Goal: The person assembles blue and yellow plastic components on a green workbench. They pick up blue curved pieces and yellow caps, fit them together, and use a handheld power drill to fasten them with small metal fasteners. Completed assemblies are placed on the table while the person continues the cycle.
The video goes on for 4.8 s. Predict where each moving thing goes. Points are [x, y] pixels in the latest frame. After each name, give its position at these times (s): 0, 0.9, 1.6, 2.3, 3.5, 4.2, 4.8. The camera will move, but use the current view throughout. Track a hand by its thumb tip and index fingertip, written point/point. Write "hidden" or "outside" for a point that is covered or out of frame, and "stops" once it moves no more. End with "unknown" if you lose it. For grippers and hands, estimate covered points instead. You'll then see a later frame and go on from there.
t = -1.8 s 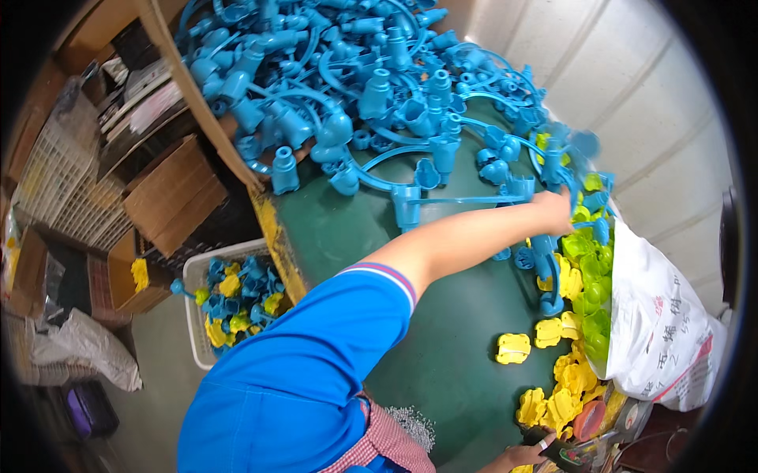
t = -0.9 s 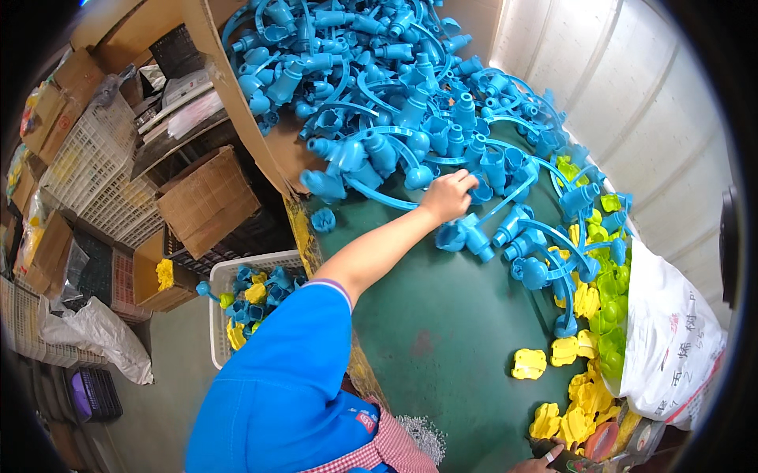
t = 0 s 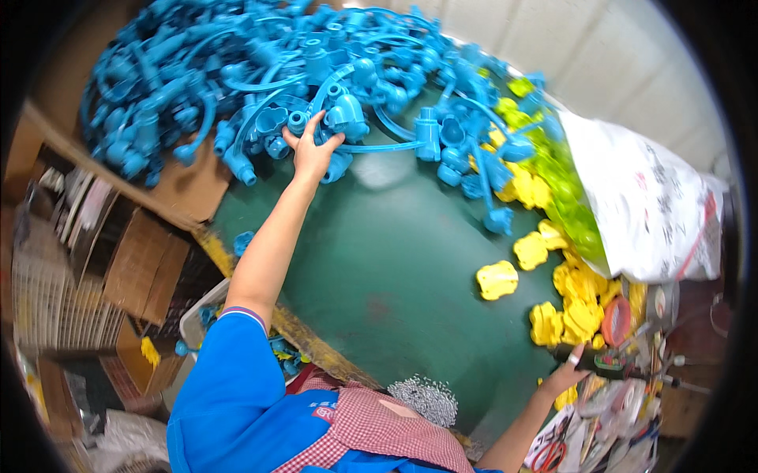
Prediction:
white woven sack: [646, 201] [672, 201] [650, 205] [660, 200] [640, 199] stops
blue curved plastic piece: hidden hidden hidden hidden hidden [530, 128] [593, 165]
yellow plastic cap: [497, 280] [497, 280] [497, 280] [497, 280] [438, 310] [376, 239] [376, 238]
tangled bunch of blue curved pieces: [338, 112] [349, 89] stops
left hand: [343, 137]/[321, 112] [414, 235]/[422, 210] [423, 242]/[431, 229] [422, 243]/[431, 229] [441, 341]/[464, 314] [395, 281]/[407, 260] [359, 176]/[335, 144]
right hand: [578, 348]/[590, 349] [664, 163]/[656, 155] [579, 267]/[582, 272] [604, 209]/[612, 190] [584, 267]/[593, 269] [498, 133]/[506, 134] [601, 226]/[605, 222]

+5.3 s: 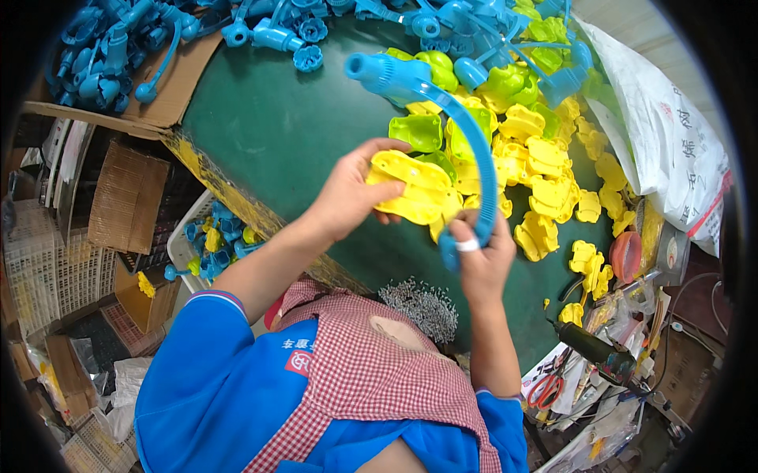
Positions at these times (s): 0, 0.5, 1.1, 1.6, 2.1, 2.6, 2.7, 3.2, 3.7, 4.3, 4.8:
blue curved plastic piece: [476, 136] [478, 132] [389, 157] [367, 180] [355, 187] [377, 180] [382, 179] [380, 171] [286, 156] [280, 113] [280, 113]
blue curved plastic piece: hidden hidden hidden hidden hidden hidden hidden hidden [502, 42] [575, 83] [526, 183]
yellow plastic cap: [409, 187] [400, 189] [396, 183] [385, 194] [364, 193] [391, 182] [398, 179] [401, 180] [285, 154] [280, 112] [280, 112]
yellow plastic cap: [448, 219] [448, 219] [448, 219] [448, 219] [448, 219] [448, 219] [448, 219] [448, 219] [448, 219] [456, 229] [434, 198]
lime green plastic shell: [441, 166] [441, 166] [441, 166] [441, 166] [440, 174] [417, 201] [414, 208] [412, 189] hidden hidden hidden
left hand: [402, 184]/[410, 154] [395, 181]/[395, 155] [393, 190]/[383, 150] [382, 199]/[373, 161] [341, 181]/[351, 170] [356, 170]/[385, 165] [357, 167]/[388, 161] [395, 187]/[395, 159] [260, 142]/[253, 123] [446, 240]/[470, 218] [418, 189]/[425, 174]
right hand: [454, 220]/[466, 222] [470, 212]/[465, 220] [403, 234]/[410, 238] [416, 231]/[401, 255] [434, 195]/[453, 163] [420, 226]/[439, 183] [418, 232]/[442, 189] [407, 225]/[441, 170] [449, 135]/[453, 104] [596, 125]/[597, 114] [517, 250]/[514, 241]

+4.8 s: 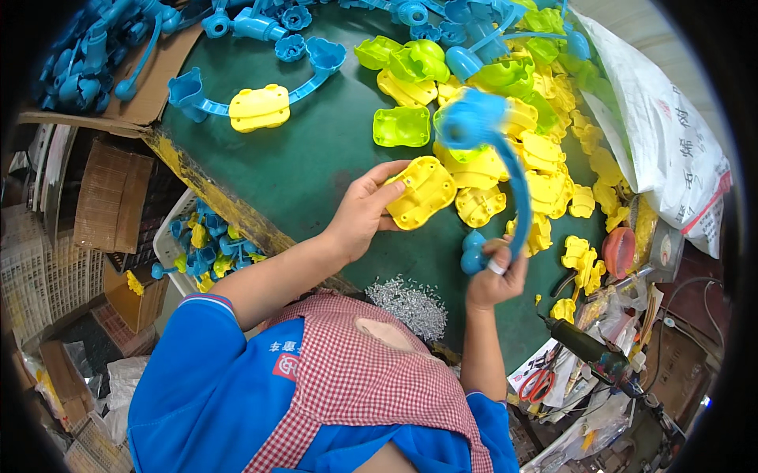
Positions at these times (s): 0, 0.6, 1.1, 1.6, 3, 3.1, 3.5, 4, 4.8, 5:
blue curved plastic piece: [516, 177] [439, 132] [362, 155] [328, 185] [324, 166] [323, 166] [257, 134] stops
blue curved plastic piece: [521, 37] [521, 37] [521, 37] [521, 37] [521, 37] [521, 37] [521, 37] [581, 90] [546, 151] [488, 154]
yellow plastic cap: [419, 192] [401, 184] [371, 178] [333, 191] [347, 178] [343, 176] [257, 133] stops
yellow plastic cap: hidden hidden [464, 167] [464, 167] [464, 167] [464, 167] [464, 167] [473, 166] [477, 199] [451, 227]
lime green plastic shell: [402, 127] [402, 127] [402, 127] [400, 125] [363, 184] [360, 185] hidden hidden hidden hidden
left hand: [402, 183]/[410, 168] [404, 180]/[400, 150] [345, 175]/[363, 142] [325, 173]/[327, 155] [347, 185]/[356, 160] [338, 185]/[350, 161] [250, 168]/[223, 147] [454, 178]/[460, 155] [451, 241]/[455, 236] [448, 235]/[460, 204]
right hand: [506, 245]/[503, 235] [441, 219]/[444, 222] [402, 226]/[389, 244] [409, 160]/[403, 138] [367, 228]/[397, 165] [362, 229]/[391, 166] [476, 70]/[480, 54] [569, 117]/[564, 109] [483, 220]/[505, 226] [476, 225]/[493, 227]

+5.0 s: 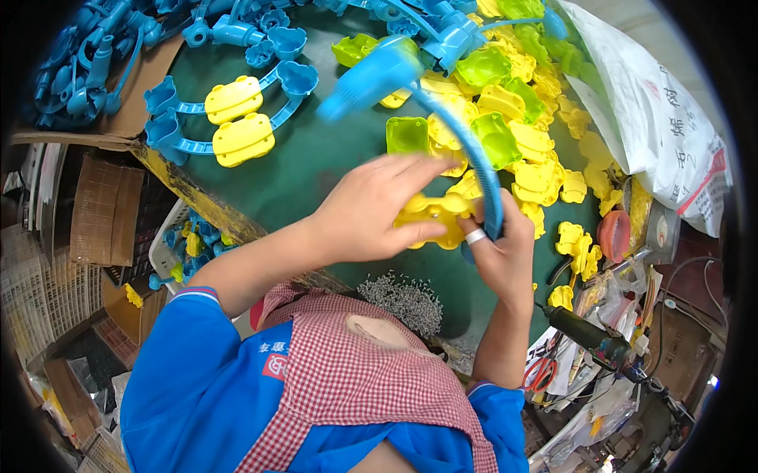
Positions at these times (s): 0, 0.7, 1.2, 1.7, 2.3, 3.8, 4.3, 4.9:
blue curved plastic piece: [471, 144] [376, 145] [320, 200] [336, 191] [333, 168] [257, 160] stops
blue curved plastic piece: hidden [390, 8] [390, 8] [390, 8] [390, 8] [502, 74] [525, 139] [448, 133]
yellow plastic cap: [434, 220] [382, 170] [321, 202] [338, 191] [356, 177] [256, 160] stops
yellow plastic cap: hidden hidden hidden hidden hidden hidden [467, 154] [401, 186]
lime green plastic shell: [407, 137] [407, 137] [397, 159] [408, 167] [363, 188] hidden hidden hidden
left hand: [436, 229]/[445, 196] [358, 168]/[374, 133] [301, 186]/[314, 171] [304, 184]/[325, 170] [347, 177]/[361, 154] [520, 136]/[524, 147] [457, 154]/[454, 147] [388, 176]/[387, 151]
right hand: [464, 217]/[482, 218] [396, 222]/[393, 239] [402, 162]/[402, 137] [404, 206]/[429, 159] [376, 226]/[405, 161] [481, 180]/[507, 145] [480, 201]/[494, 201] [447, 215]/[446, 219]

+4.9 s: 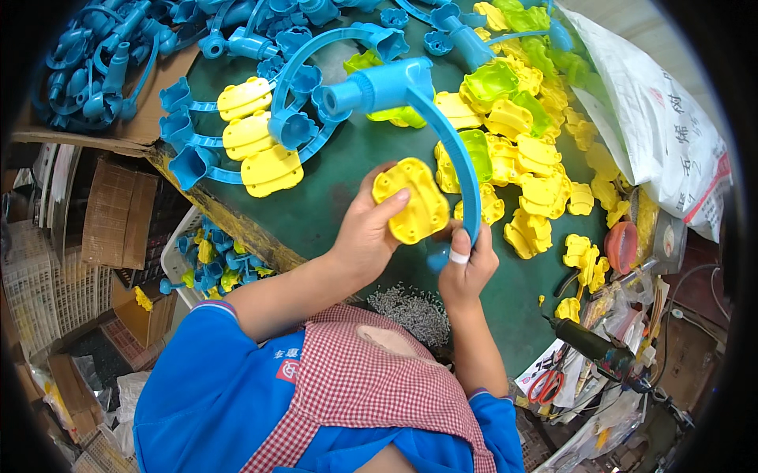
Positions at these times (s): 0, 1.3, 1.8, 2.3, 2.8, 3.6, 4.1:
blue curved plastic piece: [457, 148] [364, 194] [355, 219] [364, 233] [361, 201] [324, 190] [339, 190]
yellow plastic cap: [411, 200] [377, 209] [358, 224] [371, 240] [388, 199] [342, 195] [371, 191]
lime green plastic shell: [476, 156] [476, 156] [476, 156] [420, 204] [383, 237] [341, 209] [354, 216]
left hand: [399, 191]/[398, 166] [362, 204]/[362, 172] [344, 217]/[346, 191] [341, 221]/[357, 212] [348, 202]/[367, 188] [323, 207]/[333, 181] [351, 217]/[354, 181]
right hand: [455, 228]/[454, 232] [410, 250]/[391, 257] [450, 113]/[473, 82] [428, 202]/[435, 175] [403, 253]/[422, 208] [359, 250]/[378, 173] [371, 259]/[401, 171]

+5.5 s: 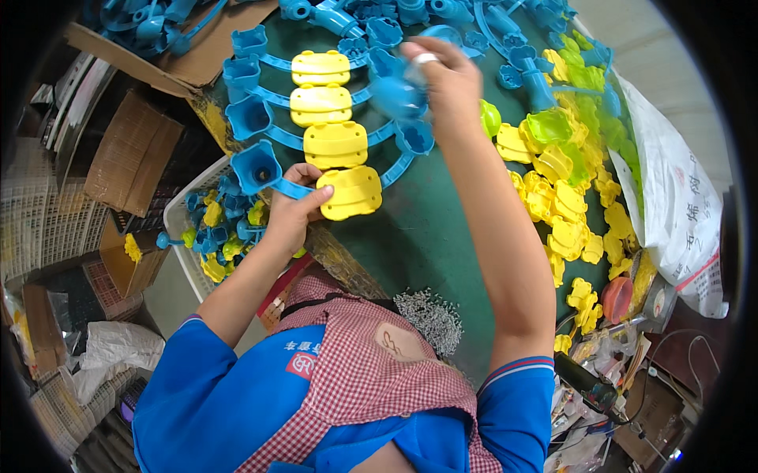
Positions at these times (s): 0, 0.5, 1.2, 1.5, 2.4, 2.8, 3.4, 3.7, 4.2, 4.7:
blue curved plastic piece: [351, 194] [367, 163] stops
blue curved plastic piece: [432, 41] [589, 170] [565, 201] [486, 181] [427, 177] [419, 203] [394, 215] [403, 227] [432, 235] [466, 223]
yellow plastic cap: [351, 193] [371, 162] stops
yellow plastic cap: [507, 194] [507, 194] [499, 220] [492, 219] [447, 195] [447, 233] [420, 240] [428, 244] [451, 245] [500, 240]
lime green plastic shell: [488, 118] [488, 118] [488, 118] [488, 118] [488, 118] [491, 118] [463, 213] [462, 216] [477, 244] [498, 260]
lime green plastic shell: [461, 114] [461, 114] [461, 114] [461, 114] [461, 114] [465, 123] [446, 150] stops
left hand: [332, 188]/[321, 172] [426, 222]/[431, 218] [499, 211]/[496, 184] [486, 208]/[486, 180] [439, 190]/[441, 161] [441, 230]/[446, 205] [416, 235]/[418, 206] [410, 227]/[415, 207] [425, 221]/[436, 221] [480, 228]/[489, 231]
right hand: [409, 49]/[419, 40] [575, 220]/[556, 208] [508, 246]/[515, 253] [482, 258]/[474, 258] [458, 231]/[444, 245] [494, 113]/[520, 102] [450, 208]/[467, 186] [457, 239]/[466, 223] [467, 264]/[497, 240] [482, 281]/[518, 251]

